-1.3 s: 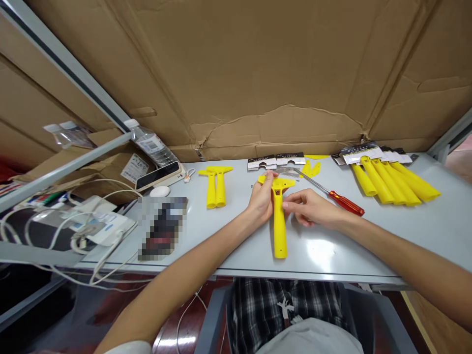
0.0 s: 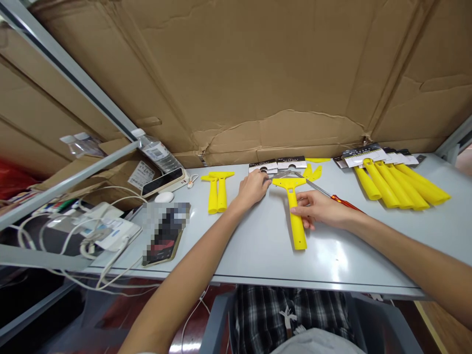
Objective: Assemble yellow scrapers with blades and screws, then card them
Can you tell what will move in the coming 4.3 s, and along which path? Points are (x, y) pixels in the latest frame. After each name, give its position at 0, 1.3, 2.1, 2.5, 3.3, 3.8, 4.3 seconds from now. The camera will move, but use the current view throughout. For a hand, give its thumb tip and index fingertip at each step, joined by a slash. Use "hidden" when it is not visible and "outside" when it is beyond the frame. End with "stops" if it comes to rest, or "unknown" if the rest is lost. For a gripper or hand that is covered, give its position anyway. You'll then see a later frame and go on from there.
yellow scraper handle: (294, 210) (295, 215) (296, 218) (295, 217) (295, 223) (296, 219) (296, 219)
metal scraper blade: hidden (282, 176) (284, 176) (281, 174) (282, 183) (272, 191) (281, 184)
left hand: (269, 181)/(270, 181) (277, 180)/(275, 179) (278, 181)/(275, 180) (270, 172)/(270, 168) (294, 185)/(292, 175) (294, 186)/(293, 180) (296, 181)/(302, 177)

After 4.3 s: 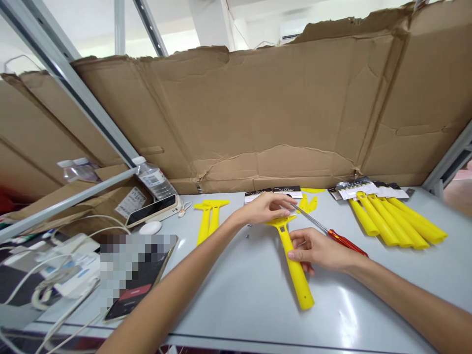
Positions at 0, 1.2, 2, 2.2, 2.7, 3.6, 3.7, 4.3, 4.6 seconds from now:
yellow scraper handle: (293, 260) (293, 262) (303, 277) (303, 277) (306, 282) (300, 273) (295, 274) (286, 274) (288, 274)
metal scraper blade: (277, 218) (279, 219) (286, 227) (287, 227) (288, 229) (288, 225) stops
left hand: (292, 215)/(298, 210) (273, 219)/(268, 216) (277, 228)/(278, 225) (277, 227)/(278, 225) (280, 231)/(279, 226) (277, 228)/(277, 234) (277, 227)/(275, 233) (272, 223)/(274, 229) (275, 222)/(275, 229)
right hand: (285, 259)/(286, 257) (285, 261)/(288, 258) (295, 228)/(295, 229) (295, 228)/(295, 230) (296, 227)/(296, 229) (298, 228)/(299, 221) (297, 229)/(299, 221) (296, 232)/(299, 235) (296, 233)/(299, 235)

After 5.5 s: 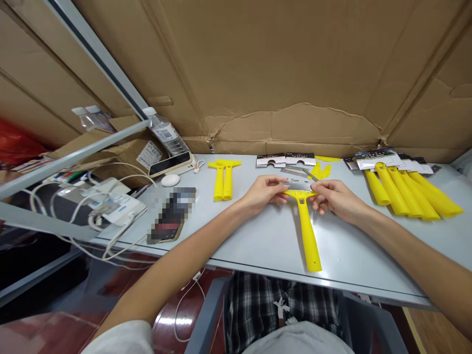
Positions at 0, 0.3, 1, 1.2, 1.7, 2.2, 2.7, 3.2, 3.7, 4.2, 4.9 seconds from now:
yellow scraper handle: (307, 227) (308, 228) (301, 228) (302, 230) (300, 232) (295, 230) stops
left hand: (289, 187)/(289, 184) (289, 186)/(289, 187) (289, 186)/(288, 187) (289, 188)/(287, 182) (292, 188)/(286, 181) (292, 187)/(283, 176) (294, 185)/(283, 172) (290, 185)/(279, 173) (291, 184)/(291, 190) (290, 184)/(290, 192) (288, 183)/(286, 195)

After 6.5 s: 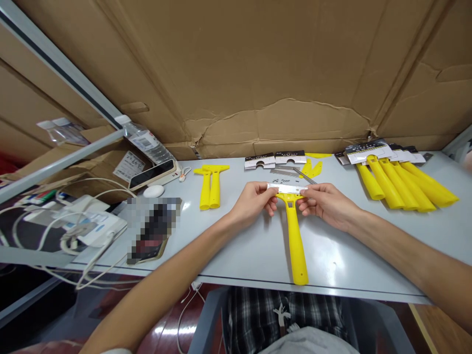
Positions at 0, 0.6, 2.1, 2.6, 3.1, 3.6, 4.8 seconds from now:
metal scraper blade: (286, 189) (287, 190) (287, 194) (287, 194) (286, 194) (288, 194) (297, 194)
yellow blade cover plate: (307, 168) (307, 168) (307, 168) (306, 166) (305, 137) (277, 177) (278, 190)

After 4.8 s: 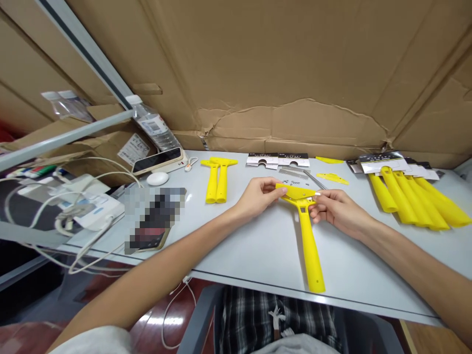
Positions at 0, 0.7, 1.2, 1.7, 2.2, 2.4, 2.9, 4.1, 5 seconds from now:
yellow scraper handle: (308, 241) (308, 240) (309, 241) (311, 242) (310, 238) (309, 238) (307, 241) (298, 234) (288, 236)
metal scraper blade: (308, 198) (309, 192) (306, 192) (303, 192) (300, 192) (299, 192) (298, 193) (297, 187) (297, 189)
yellow blade cover plate: (295, 192) (302, 195) (302, 195) (303, 195) (291, 181) (291, 179) (292, 202) (296, 197) (293, 198)
left hand: (290, 190)/(286, 191) (290, 189)/(289, 192) (292, 192)/(289, 194) (293, 192)/(289, 195) (283, 182)/(278, 176) (282, 178)/(277, 175) (289, 189)/(289, 200) stops

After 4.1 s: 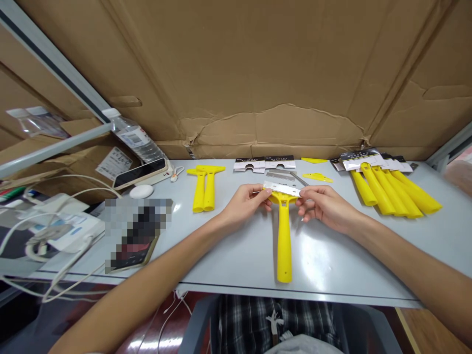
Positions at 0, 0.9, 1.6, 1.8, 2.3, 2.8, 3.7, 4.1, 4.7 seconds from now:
yellow scraper handle: (285, 235) (275, 237) (266, 237) (263, 238) (274, 242) (279, 242) stops
metal scraper blade: (282, 189) (282, 191) (280, 193) (279, 193) (280, 193) (282, 194) (291, 199) (292, 197) hidden
yellow blade cover plate: (273, 200) (271, 201) hidden hidden hidden hidden (283, 196) stops
left hand: (278, 190)/(278, 200) (276, 190)/(276, 199) (274, 189)/(270, 201) (272, 189)/(269, 201) (273, 192)/(272, 200) (275, 192)/(274, 196) (273, 190)/(273, 192) (278, 193)/(274, 195) (276, 193)/(263, 189)
right hand: (298, 195)/(297, 199) (293, 199)/(292, 200) (291, 200)/(290, 204) (289, 201)/(289, 208) (292, 201)/(292, 206) (291, 200)/(293, 205) (291, 200)/(293, 206) (291, 203)/(290, 206) (294, 192)/(293, 203)

